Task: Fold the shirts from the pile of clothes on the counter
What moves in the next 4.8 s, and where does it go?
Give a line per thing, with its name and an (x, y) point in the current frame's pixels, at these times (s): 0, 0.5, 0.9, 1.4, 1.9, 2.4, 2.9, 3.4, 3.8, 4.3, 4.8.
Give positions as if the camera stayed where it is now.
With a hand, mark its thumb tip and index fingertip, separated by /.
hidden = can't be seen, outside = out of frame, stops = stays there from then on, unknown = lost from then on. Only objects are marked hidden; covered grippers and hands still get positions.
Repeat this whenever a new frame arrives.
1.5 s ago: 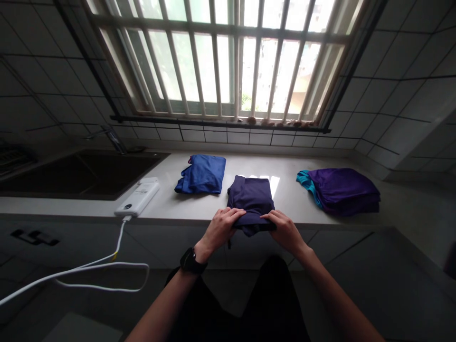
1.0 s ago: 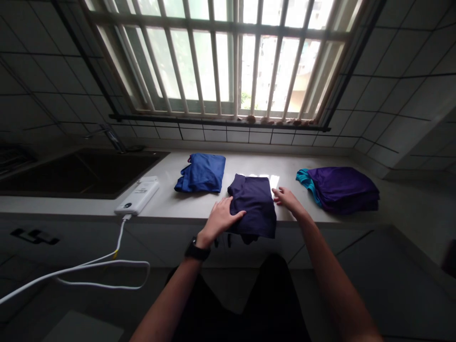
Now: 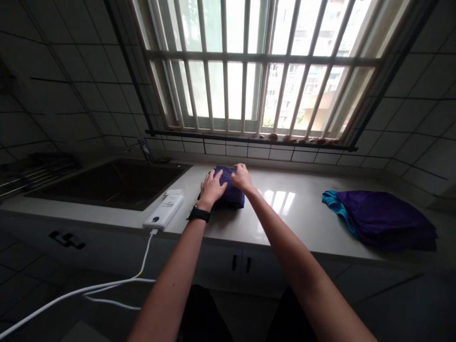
purple jersey with pink-striped sleeve: (385, 219) (385, 219) (385, 219) (385, 219) (385, 219) (385, 211) (380, 194) (310, 180) (290, 213) (284, 211) (284, 210)
left hand: (225, 185)/(221, 173) (225, 191)/(227, 184) (223, 191)/(225, 183) (225, 193)/(224, 185) (227, 197)/(225, 187) (227, 198)/(227, 186) (228, 198)/(227, 186) (227, 198)/(227, 185) (227, 199)/(227, 187) (227, 199)/(227, 189) (250, 207)/(253, 203)
right hand: (234, 175)/(233, 168) (227, 189)/(231, 182) (225, 188)/(229, 181) (229, 199)/(230, 192) (230, 200)/(228, 196) (355, 217)/(358, 203) (389, 170)/(381, 165) (352, 126)/(341, 124) (297, 204)/(287, 195) (278, 215)/(274, 205) (277, 214)/(275, 202)

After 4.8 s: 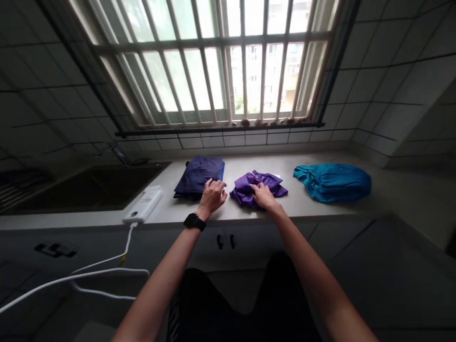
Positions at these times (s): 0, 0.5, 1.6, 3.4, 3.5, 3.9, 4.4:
purple jersey with pink-striped sleeve: (255, 189) (258, 187) (257, 192) (233, 199) (233, 199) (252, 209) (232, 220)
left hand: (225, 191)/(228, 188) (245, 194)/(245, 187) (243, 194)/(244, 198) (202, 162)/(200, 172) (197, 164)/(196, 173) (241, 189)/(240, 173) (232, 164)/(232, 154)
right hand: (251, 194)/(250, 184) (252, 195)/(251, 185) (261, 203)/(259, 193) (270, 165)/(283, 167) (275, 169)/(284, 166) (257, 162)/(262, 159) (240, 186)/(237, 178)

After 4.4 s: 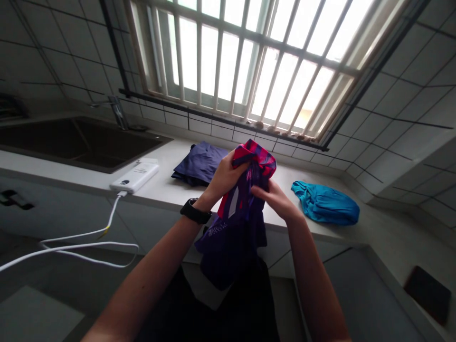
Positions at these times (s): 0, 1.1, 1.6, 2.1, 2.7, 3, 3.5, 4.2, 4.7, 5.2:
purple jersey with pink-striped sleeve: (239, 217) (240, 220) (270, 209) (243, 215) (231, 211) (222, 207) (226, 207) (234, 205) stops
left hand: (249, 162)/(250, 152) (258, 166)/(253, 166) (234, 194)/(232, 197) (238, 197)/(240, 191) (198, 191)/(193, 189) (192, 160)/(193, 163) (234, 187)/(236, 184) stops
right hand: (252, 185)/(247, 176) (247, 184)/(245, 182) (321, 151)/(307, 158) (283, 190)/(285, 192) (245, 193)/(246, 187) (245, 190)/(246, 185) (246, 179)/(248, 175) (291, 195)/(290, 196) (279, 196)/(277, 189) (281, 196)/(279, 199)

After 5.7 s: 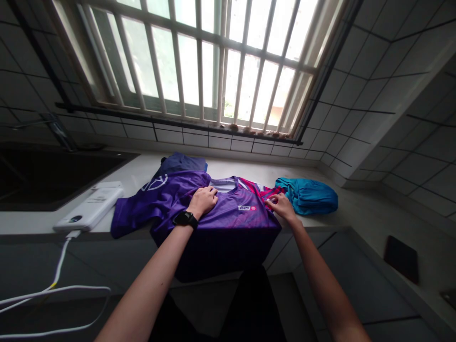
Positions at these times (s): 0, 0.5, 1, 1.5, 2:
right hand: (266, 202)/(268, 202) (294, 204)/(290, 203) (291, 201)/(298, 192) (284, 210)/(290, 203) (302, 206)/(304, 203)

